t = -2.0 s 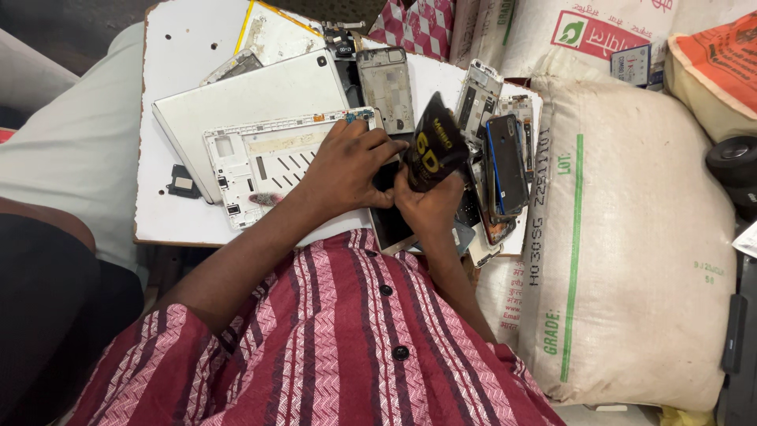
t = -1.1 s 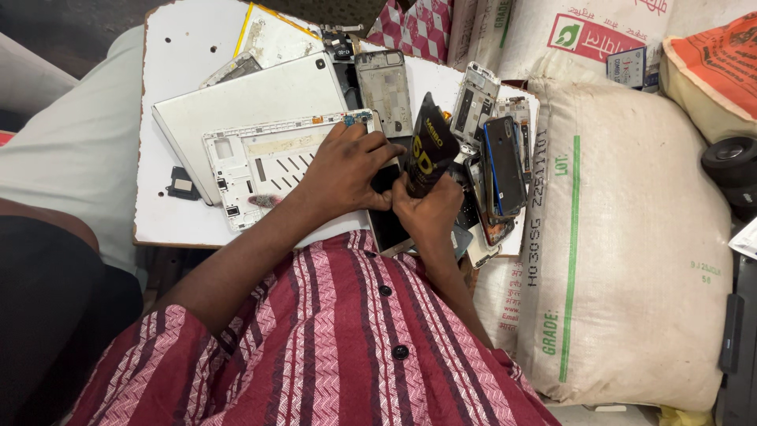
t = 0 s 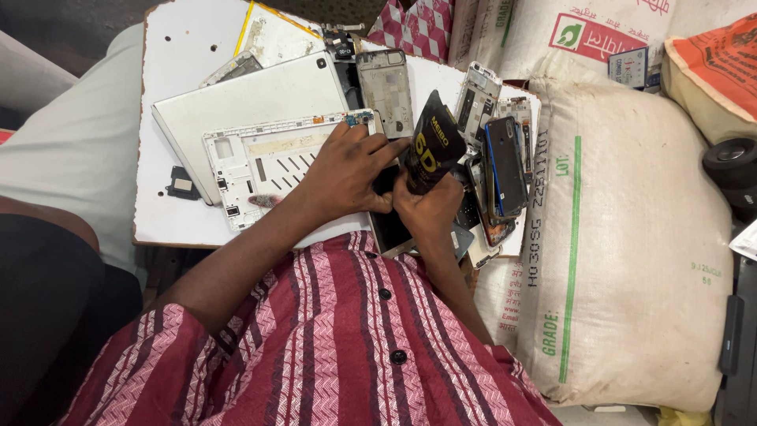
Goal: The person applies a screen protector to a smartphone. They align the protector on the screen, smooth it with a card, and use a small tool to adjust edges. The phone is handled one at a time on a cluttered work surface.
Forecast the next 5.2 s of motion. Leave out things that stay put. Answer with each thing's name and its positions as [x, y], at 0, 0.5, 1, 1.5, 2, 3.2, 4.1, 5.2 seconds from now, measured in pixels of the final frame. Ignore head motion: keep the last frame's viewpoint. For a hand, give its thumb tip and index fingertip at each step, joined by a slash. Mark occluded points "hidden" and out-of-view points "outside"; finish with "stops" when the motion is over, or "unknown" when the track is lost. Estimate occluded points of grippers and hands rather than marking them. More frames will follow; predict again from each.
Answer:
gold smartphone with open back: [388, 211] [387, 212] [388, 211] [388, 211] [389, 211] [380, 197] [412, 224] [393, 197]
black 6D screen protector card: [433, 144] [430, 153] [433, 157] [433, 145] [436, 160] [524, 197] [531, 169] [444, 241]
left hand: [387, 204]/[404, 138] [386, 204]/[403, 139] [388, 202]/[403, 143] [389, 206]/[403, 143] [389, 202]/[403, 146] [385, 170]/[393, 133] [395, 248]/[412, 216] [402, 187]/[420, 162]
right hand: [402, 171]/[410, 169] [401, 173]/[410, 163] [404, 176]/[412, 177] [402, 170]/[411, 172] [406, 185]/[413, 187] [466, 190]/[472, 187] [480, 162]/[470, 156] [431, 199]/[441, 180]

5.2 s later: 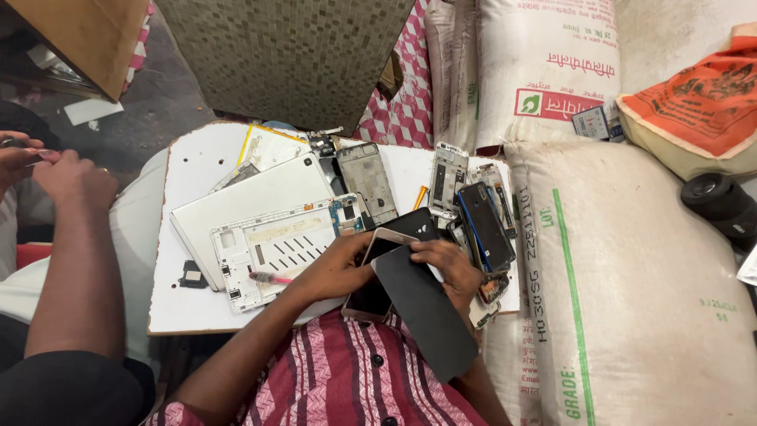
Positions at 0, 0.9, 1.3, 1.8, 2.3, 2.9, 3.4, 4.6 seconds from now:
gold smartphone with open back: [376, 275] [370, 281] [369, 285] [366, 290] [363, 291] [374, 277] [371, 279] [364, 288]
black 6D screen protector card: [426, 311] [412, 302] [412, 304] [408, 302] [409, 299] [447, 271] [490, 237] [438, 293]
left hand: [383, 264]/[398, 240] [376, 271]/[394, 238] [377, 272]/[390, 253] [373, 273]/[388, 253] [371, 274]/[385, 255] [391, 270]/[397, 253] [388, 278]/[397, 259] [383, 275]/[400, 244]
right hand: [409, 273]/[416, 255] [399, 261]/[409, 248] [394, 255]/[404, 244] [389, 261]/[398, 244] [384, 255]/[395, 242] [404, 238]/[415, 230] [423, 231]/[427, 223] [402, 262]/[398, 244]

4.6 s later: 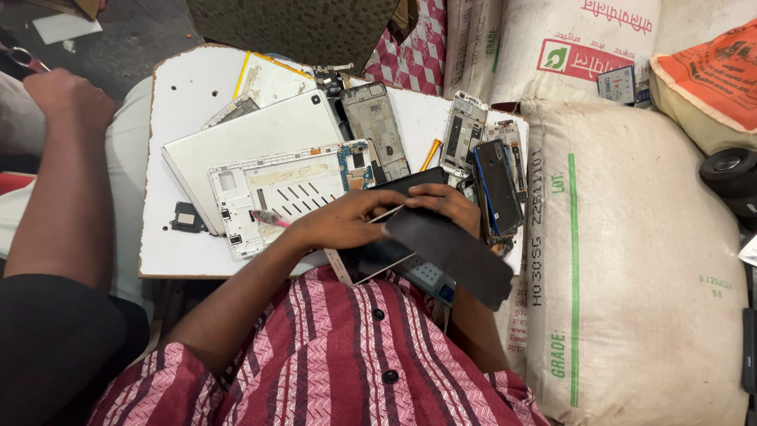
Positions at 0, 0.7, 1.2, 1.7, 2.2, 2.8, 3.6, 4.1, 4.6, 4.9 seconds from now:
gold smartphone with open back: [373, 245] [380, 241] [380, 238] [377, 240] [374, 242] [374, 245] [374, 219] [310, 181] [315, 184] [316, 186]
black 6D screen protector card: [450, 254] [500, 204] [488, 211] [447, 250] [434, 249] [430, 249] [507, 194] [478, 198] stops
black phone back cover: [407, 185] [407, 185] [407, 185] [407, 185] [407, 185] [407, 185] [407, 185] [407, 185] [407, 185] [389, 203]
left hand: [394, 233]/[412, 202] [392, 232]/[410, 195] [395, 228]/[410, 189] [395, 225]/[406, 187] [393, 223]/[405, 188] [390, 227]/[404, 194] [376, 173]/[390, 169] [333, 173]/[384, 157] [338, 170]/[390, 168] [339, 168]/[391, 172]
right hand: [414, 220]/[411, 201] [440, 201]/[444, 198] [434, 203]/[446, 199] [420, 204]/[429, 200] [411, 217]/[426, 199] [405, 216]/[420, 195] [453, 221]/[466, 203] [465, 252]/[480, 259] [437, 176]/[411, 159] [422, 173]/[407, 161]

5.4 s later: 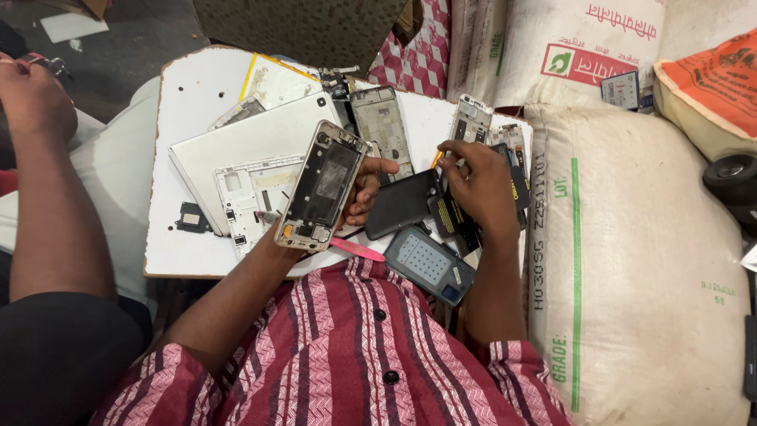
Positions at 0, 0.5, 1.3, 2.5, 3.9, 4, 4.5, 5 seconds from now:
gold smartphone with open back: [322, 187] [323, 192] [322, 193] [322, 194] [358, 197] stops
orange-handled precision knife: [436, 159] [427, 158] [428, 151] [469, 143] [389, 231] [387, 231] [379, 235] [381, 236]
white and silver phone chassis: [471, 124] [462, 125] [461, 129] [450, 147] stops
left hand: [342, 172]/[391, 170] [337, 162]/[392, 179] [298, 134]/[397, 186] [306, 137]/[395, 182] [341, 142]/[385, 139] [340, 143]/[385, 140] stops
right hand: [446, 162]/[444, 149] [442, 164]/[433, 159] [438, 167]/[432, 143] [471, 137]/[475, 137] [403, 240]/[400, 231] [401, 241]/[398, 231] [381, 256]/[382, 237] [382, 253]/[387, 235]

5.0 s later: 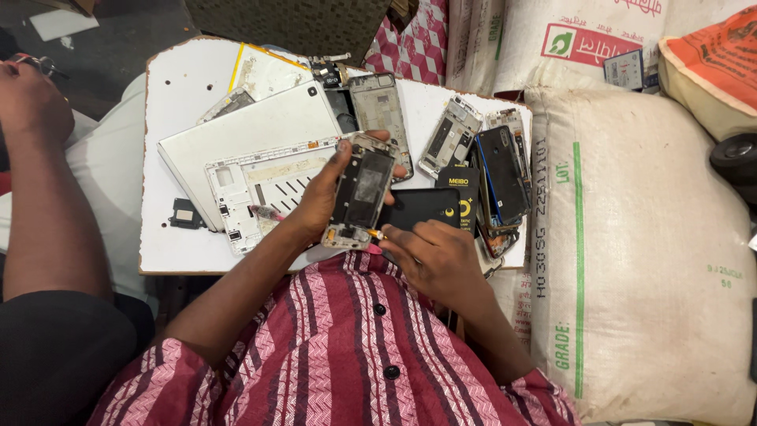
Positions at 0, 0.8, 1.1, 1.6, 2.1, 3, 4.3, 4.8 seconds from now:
orange-handled precision knife: [377, 234] [375, 230] [373, 227] [398, 216] [377, 225] [372, 244] [390, 255] [392, 259]
left hand: [341, 137]/[386, 135] [334, 134]/[383, 131] [339, 136]/[386, 136] [345, 140]/[390, 139] [347, 137]/[389, 136] [338, 134]/[382, 126] [381, 169]/[366, 136] [388, 164]/[370, 132]
right hand: [382, 247]/[387, 229] [380, 243]/[386, 227] [380, 240]/[381, 226] [382, 222]/[389, 212] [377, 235]/[385, 229] [365, 250]/[372, 235] [392, 255]/[391, 247] [391, 260]/[392, 254]

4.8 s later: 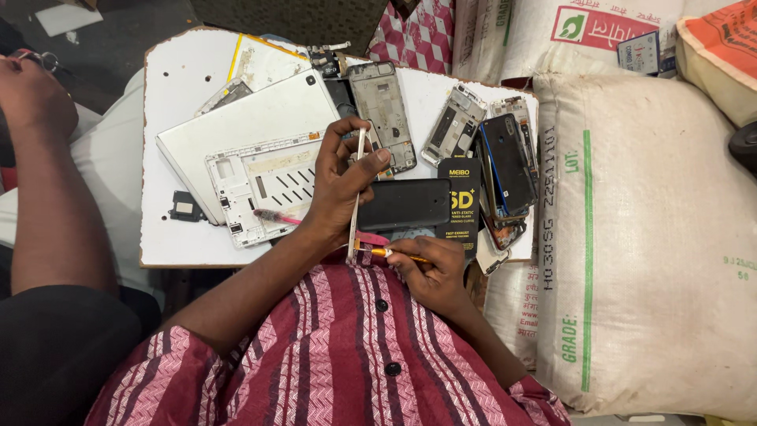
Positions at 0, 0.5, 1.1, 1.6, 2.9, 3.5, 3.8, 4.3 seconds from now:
gold smartphone with open back: [356, 195] [361, 191] [328, 179] [332, 194] [330, 168] [333, 188] [327, 187] [327, 186]
orange-handled precision knife: [390, 253] [397, 248] [429, 224] [442, 209] [462, 210] [391, 194] [379, 194] [379, 196]
left hand: [384, 157]/[366, 124] [389, 142]/[364, 111] [349, 153]/[336, 120] [340, 193]/[325, 149] [390, 235]/[400, 220] [350, 188]/[330, 137] [350, 184]/[328, 134] [338, 165]/[326, 136]
right hand: [389, 254]/[391, 247] [395, 248]/[393, 243] [420, 233]/[424, 218] [461, 201]/[444, 205] [506, 186]/[482, 209] [372, 179]/[366, 155] [364, 183]/[359, 157] [361, 184]/[358, 164]

